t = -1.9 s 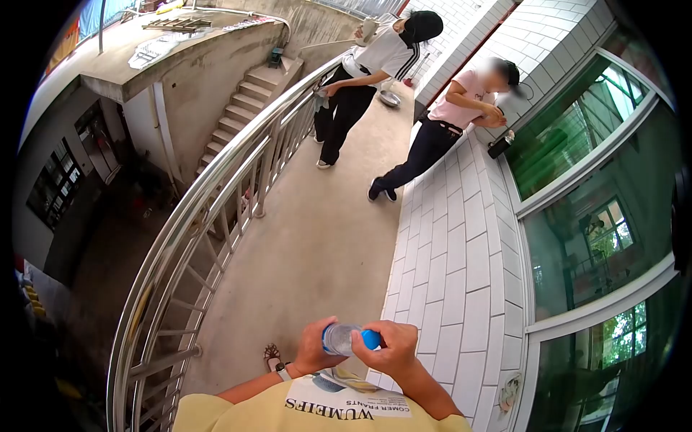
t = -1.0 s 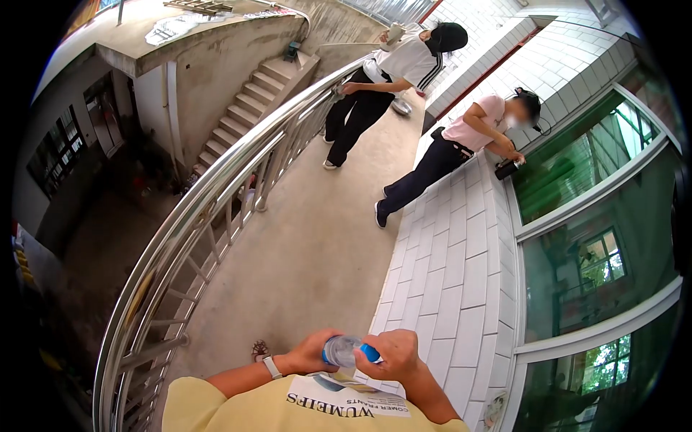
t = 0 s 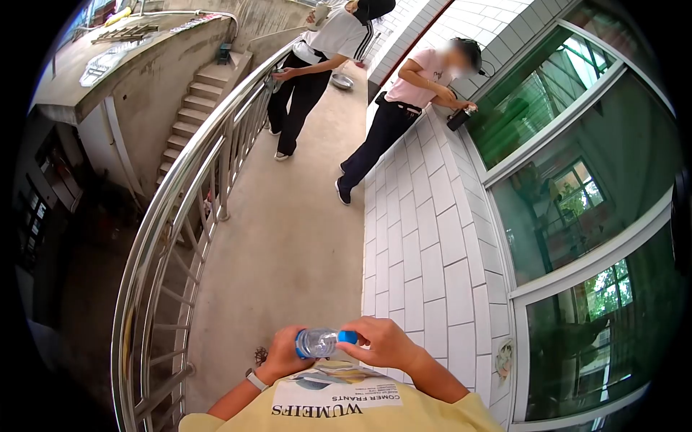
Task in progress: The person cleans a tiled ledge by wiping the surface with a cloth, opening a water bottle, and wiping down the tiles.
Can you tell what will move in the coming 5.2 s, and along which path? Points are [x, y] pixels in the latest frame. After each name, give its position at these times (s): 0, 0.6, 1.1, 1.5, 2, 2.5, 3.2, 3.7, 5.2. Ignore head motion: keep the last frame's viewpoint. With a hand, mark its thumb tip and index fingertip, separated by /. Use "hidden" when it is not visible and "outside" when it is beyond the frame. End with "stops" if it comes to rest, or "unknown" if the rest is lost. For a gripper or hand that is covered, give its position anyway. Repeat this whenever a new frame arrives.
clear plastic water bottle: [315, 343] [326, 350] [325, 350] [319, 353] [320, 358] [342, 376] [420, 409] [469, 418] [509, 429]
blue bottle cap: [347, 337] [360, 350] [356, 348] [351, 350] [354, 357] [403, 366] [476, 371] [486, 371] [498, 361]
left hand: [314, 356]/[308, 328] [321, 362]/[317, 338] [321, 362]/[315, 339] [315, 364]/[309, 343] [314, 369]/[310, 347] [335, 387]/[333, 364] [427, 414]/[420, 397] [472, 424]/[470, 407] outside/[514, 413]
right hand: [343, 344]/[345, 330] [361, 359]/[353, 348] [359, 356]/[349, 347] [354, 360]/[350, 342] [361, 364]/[350, 351] [404, 373]/[398, 357] [473, 375]/[474, 366] [488, 372]/[485, 365] [504, 360]/[500, 356]

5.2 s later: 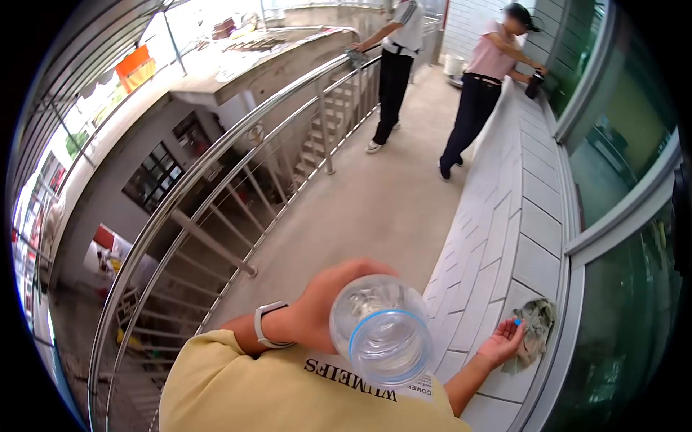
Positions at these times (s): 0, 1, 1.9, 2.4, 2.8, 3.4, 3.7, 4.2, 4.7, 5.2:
clear plastic water bottle: [377, 322] [433, 367] [434, 345] [433, 329] [429, 319] [427, 311] [429, 301] [439, 282] [444, 274] [439, 306]
left hand: [378, 352]/[395, 277] [434, 363]/[461, 309] [450, 304]/[470, 257] [452, 283]/[474, 226] [456, 278]/[468, 200] [458, 283]/[465, 185] [459, 275]/[465, 175] [460, 244]/[483, 156] [466, 236]/[485, 152] [447, 275]/[461, 219]

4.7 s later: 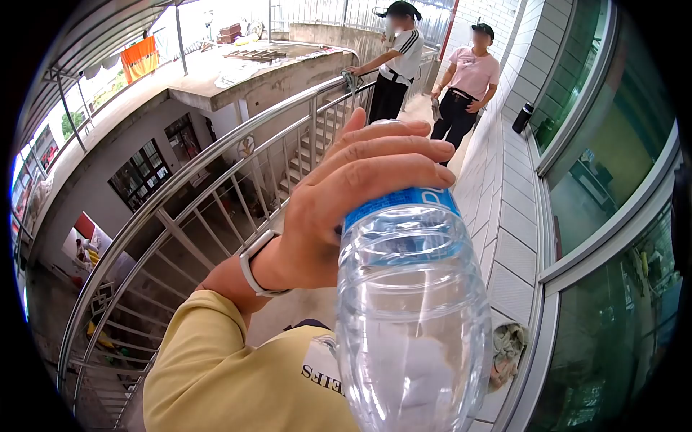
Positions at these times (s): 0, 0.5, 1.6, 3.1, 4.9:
clear plastic water bottle: [410, 279] [406, 312] [421, 349] stops
left hand: [432, 249]/[448, 177] [415, 287]/[429, 236] [420, 357]/[442, 297] [410, 359]/[435, 296] [415, 353]/[435, 298]

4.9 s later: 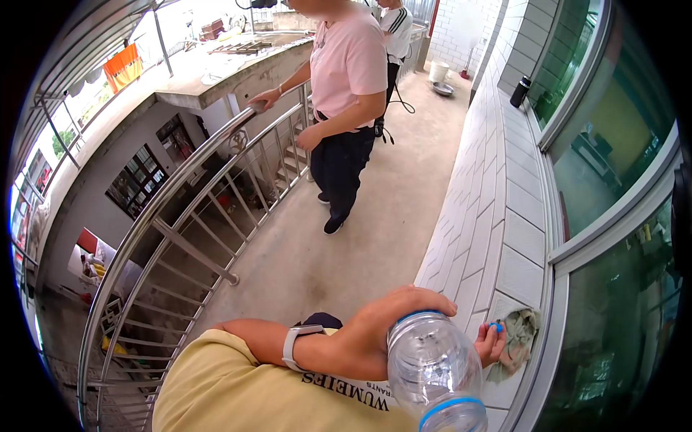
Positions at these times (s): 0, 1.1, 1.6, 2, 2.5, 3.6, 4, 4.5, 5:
clear plastic water bottle: [432, 362] [434, 360] [426, 354] [419, 358] [401, 334] [361, 288] [362, 277] [365, 270] [362, 266]
left hand: [430, 362]/[449, 307] [422, 364]/[447, 306] [419, 362]/[442, 301] [420, 356]/[440, 297] [408, 317]/[424, 260] [394, 236]/[373, 160] [399, 222]/[371, 137] [401, 220]/[376, 133] [394, 219]/[372, 142]

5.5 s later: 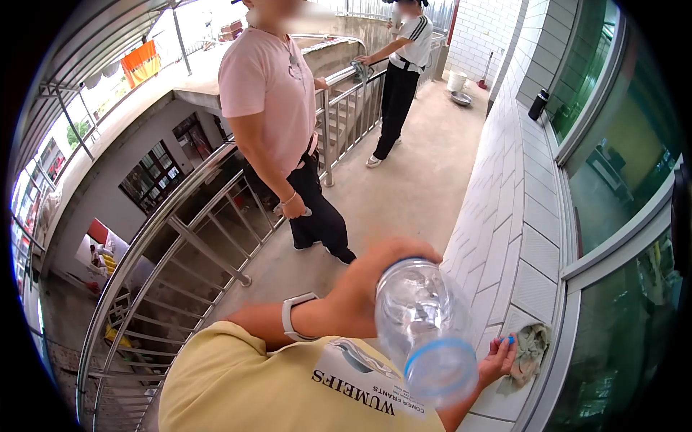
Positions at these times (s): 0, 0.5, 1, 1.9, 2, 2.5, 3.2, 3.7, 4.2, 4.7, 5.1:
clear plastic water bottle: [419, 313] [405, 323] [407, 345] [393, 326] [392, 325] [396, 282] [438, 251] [448, 266] [451, 266] [441, 267] [434, 259]
blue bottle cap: [509, 340] [480, 342] [448, 357] [432, 343] [429, 341] [434, 282] [474, 247] [494, 263] [496, 266] [485, 264] [472, 253]
left hand: [422, 316]/[434, 256] [399, 348]/[408, 310] [393, 365]/[410, 333] [379, 339]/[397, 313] [378, 336]/[395, 311] [384, 291]/[398, 267] [429, 255]/[443, 240] [441, 273]/[454, 252] [443, 276]/[459, 256] [431, 272]/[447, 254] [426, 264]/[440, 247]
right hand: [508, 339]/[513, 332] [475, 347]/[487, 327] [438, 363]/[457, 345] [432, 350]/[439, 332] [430, 347]/[435, 331] [429, 292]/[440, 274] [469, 241]/[476, 240] [488, 256]/[499, 254] [489, 270]/[499, 257] [484, 274]/[484, 254] [472, 262]/[478, 247]

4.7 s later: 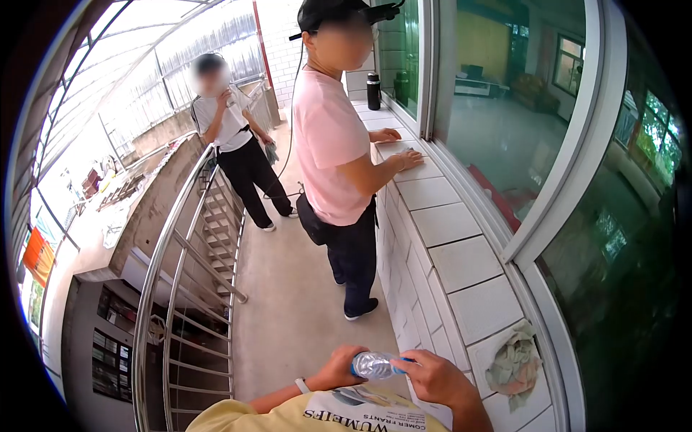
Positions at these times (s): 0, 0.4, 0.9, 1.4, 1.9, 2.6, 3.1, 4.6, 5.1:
clear plastic water bottle: [372, 366] [360, 365] [356, 359] [334, 358] [343, 367] [334, 360] [334, 330] [509, 283] [509, 283]
blue bottle cap: [405, 365] [382, 368] [387, 360] [349, 352] [350, 365] [336, 354] [336, 313] [537, 254] [537, 254]
crumpled pale green cloth: [514, 366] [514, 366] [514, 366] [514, 366] [514, 366] [514, 366] [514, 366] [519, 333] [501, 375]
left hand: [366, 377]/[369, 350] [356, 376]/[357, 351] [347, 368]/[346, 348] [322, 362]/[317, 346] [335, 375]/[332, 353] [330, 368]/[322, 347] [348, 354]/[342, 329] [360, 348]/[358, 340] [382, 360]/[385, 350]
right hand: [412, 371]/[396, 359] [390, 376]/[386, 358] [375, 355]/[392, 364] [343, 343]/[360, 358] [342, 361]/[345, 350] [326, 353]/[336, 338] [432, 374]/[442, 360] [495, 327]/[509, 311] [481, 367]/[494, 356]

